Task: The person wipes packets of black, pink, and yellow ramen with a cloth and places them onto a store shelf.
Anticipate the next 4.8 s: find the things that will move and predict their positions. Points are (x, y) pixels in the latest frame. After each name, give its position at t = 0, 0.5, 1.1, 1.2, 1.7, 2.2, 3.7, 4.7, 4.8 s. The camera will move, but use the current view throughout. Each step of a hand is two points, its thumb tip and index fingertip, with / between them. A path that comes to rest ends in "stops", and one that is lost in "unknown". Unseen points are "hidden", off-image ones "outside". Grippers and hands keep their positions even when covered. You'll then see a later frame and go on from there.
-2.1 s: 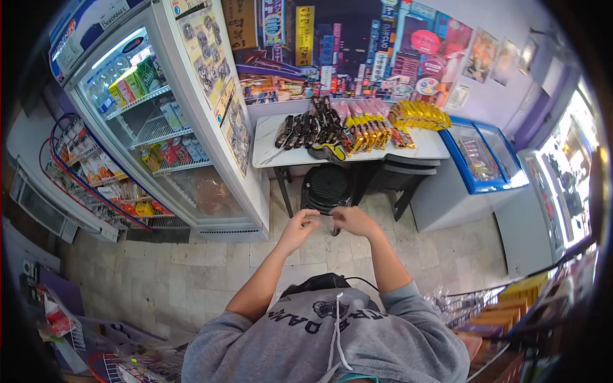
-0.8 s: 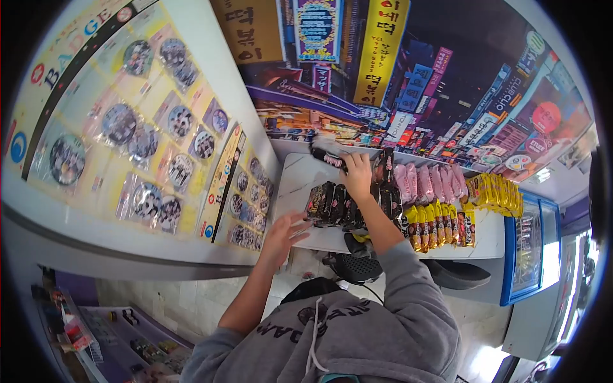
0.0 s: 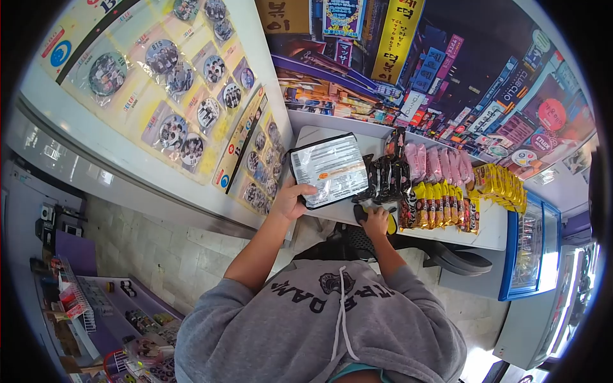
black ramen packet: (329, 170) (346, 171) (358, 134) (359, 159) (353, 156) (364, 148) (312, 186) (296, 197) (297, 197)
gray and yellow cloth: (375, 218) (410, 200) (361, 152) (408, 121) (378, 101) (423, 128) (340, 150) (408, 204) (410, 206)
left hand: (313, 191)/(317, 165) (328, 189)/(336, 161) (352, 165)/(359, 134) (359, 176)/(363, 143) (343, 173)/(348, 145) (329, 151)/(337, 138) (295, 187)/(297, 175) (284, 195)/(277, 189) (285, 194)/(277, 187)
right hand: (364, 219)/(370, 208) (413, 213)/(420, 189) (365, 157)/(361, 124) (396, 131)/(404, 101) (382, 113)/(389, 105) (416, 137)/(420, 129) (341, 149)/(339, 151) (414, 194)/(408, 197) (417, 197)/(410, 199)

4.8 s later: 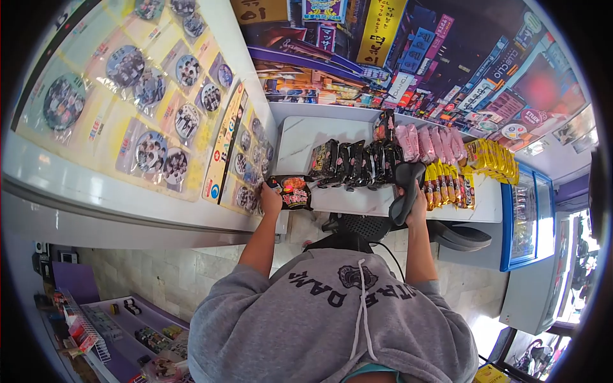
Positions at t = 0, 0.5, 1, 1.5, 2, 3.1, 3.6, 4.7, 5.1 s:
black ramen packet: (384, 125) (392, 122) (380, 130) (363, 118) (323, 164) (303, 202) (302, 203) (314, 193) (322, 177)
gray and yellow cloth: (407, 190) (427, 199) (444, 207) (407, 155) (373, 145) (388, 187) (385, 187) (393, 176) (363, 153)
left hand: (277, 191)/(267, 185) (381, 131)/(392, 127) (376, 119)/(379, 117) (345, 137)/(358, 128) (330, 191)/(328, 202) (296, 242)/(288, 258) (291, 238)/(284, 253) (307, 231)/(303, 239) (320, 206)/(301, 205)
right hand: (415, 181)/(408, 184) (442, 193)/(434, 193) (461, 203)/(453, 202) (425, 148)/(410, 144) (376, 155)/(358, 152) (371, 213)/(367, 195) (374, 210)/(369, 192) (386, 194)/(380, 177) (351, 170)/(334, 163)

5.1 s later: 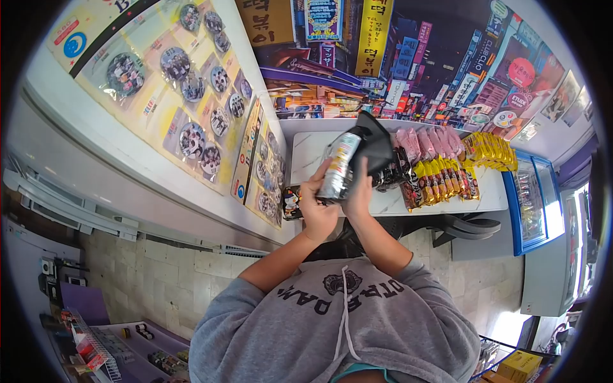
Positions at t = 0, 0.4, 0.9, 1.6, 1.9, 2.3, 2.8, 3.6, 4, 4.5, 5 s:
black ramen packet: (291, 203) (291, 203) (291, 203) (291, 203) (291, 203) hidden hidden outside hidden hidden hidden
black ramen packet: (340, 167) (318, 171) (301, 192) (306, 201) (307, 198) (304, 200) (318, 224) outside outside hidden hidden
gray and yellow cloth: (372, 146) (347, 151) (366, 204) (382, 201) (388, 202) (388, 202) (388, 202) hidden hidden hidden hidden
left hand: (341, 189)/(326, 186) (318, 180)/(306, 164) (289, 184)/(286, 181) (304, 199)/(304, 191) (307, 191)/(305, 178) (289, 200)/(287, 205) (306, 232)/(305, 233) outside outside unknown
right hand: (363, 157)/(348, 156) (340, 143)/(339, 152) (372, 207)/(370, 196) (393, 200)/(392, 195) (363, 203)/(365, 199) (316, 194)/(322, 193) (332, 232)/(338, 219) outside outside unknown

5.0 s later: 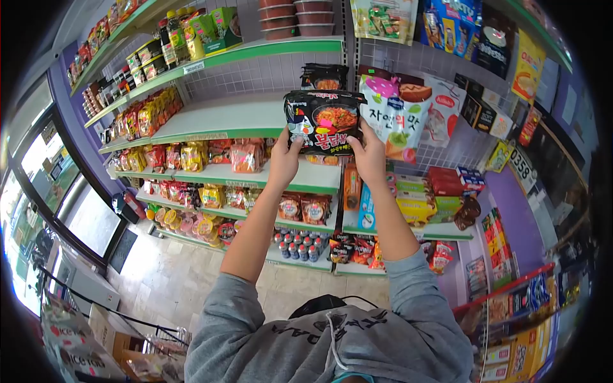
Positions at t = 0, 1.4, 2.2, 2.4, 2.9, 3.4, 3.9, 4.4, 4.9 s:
black ramen packet: (324, 96) (319, 80) (320, 82) (320, 82) hidden hidden hidden hidden hidden
black ramen packet: (324, 124) (320, 100) (320, 103) (319, 103) (319, 104) (319, 104) hidden hidden hidden
left hand: (300, 136)/(297, 124) (305, 109)/(298, 91) (304, 107)/(297, 97) (303, 106)/(296, 98) (267, 128)/(258, 114) (257, 301)/(245, 295) outside unknown
right hand: (350, 138)/(359, 117) (332, 109)/(346, 97) (334, 110)/(345, 104) (338, 109)/(348, 104) (303, 134)/(299, 125) (274, 291)/(262, 295) outside outside unknown

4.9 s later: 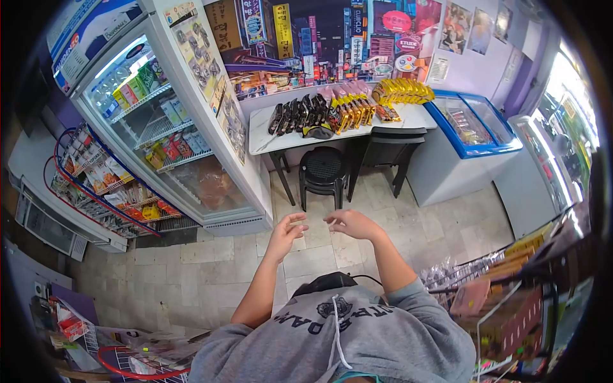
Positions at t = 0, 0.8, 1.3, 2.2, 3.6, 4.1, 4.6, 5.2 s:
gray and yellow cloth: (318, 132) (316, 126) (328, 102) (405, 86) (328, 57) (311, 52) (293, 54) (302, 57)
pink ramen packet: (364, 88) (364, 88) (364, 88) (376, 80) (315, 65) (283, 65) (277, 65) (294, 70)
left hand: (303, 227)/(304, 217) (297, 114)/(299, 112) (322, 84)/(324, 84) (369, 78)/(371, 76) (304, 60)/(306, 58) (290, 62)/(299, 56) (290, 64)/(296, 58) (284, 69)/(286, 69)
right hand: (331, 230)/(327, 221) (319, 133)/(315, 126) (337, 98)/(334, 99) (411, 88)/(408, 86) (328, 51)/(325, 57) (315, 44)/(310, 46) (287, 51)/(285, 53) (297, 51)/(296, 56)

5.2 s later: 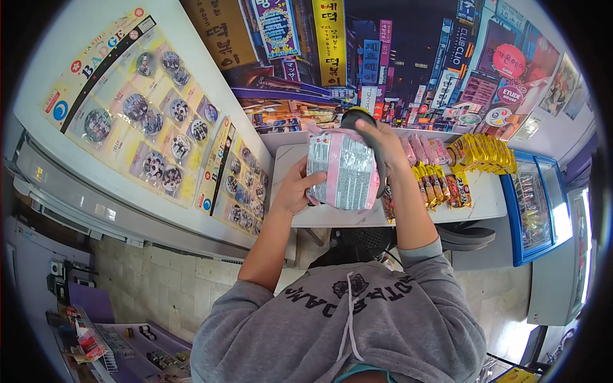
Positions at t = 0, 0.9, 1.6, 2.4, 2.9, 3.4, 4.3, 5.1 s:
gray and yellow cloth: (365, 136) (335, 127) (360, 122) (352, 124) (372, 132) (340, 159) (342, 131) (374, 184)
pink ramen packet: (343, 169) (320, 153) (332, 151) (328, 158) (309, 152) (293, 147) (298, 166) (281, 212)
left hand: (323, 173)/(328, 156) (321, 154)/(315, 145) (323, 159)/(329, 148) (321, 168)/(333, 156) (303, 166)/(316, 151) (294, 164)/(307, 150) (310, 189)/(295, 172) (284, 227)/(284, 215)
right hand: (357, 125)/(352, 126) (345, 141)/(346, 116) (361, 112)/(367, 111) (351, 109)/(342, 105) (386, 113)/(372, 108) (327, 170)/(339, 140) (342, 132)/(342, 120) (384, 167)/(382, 165)

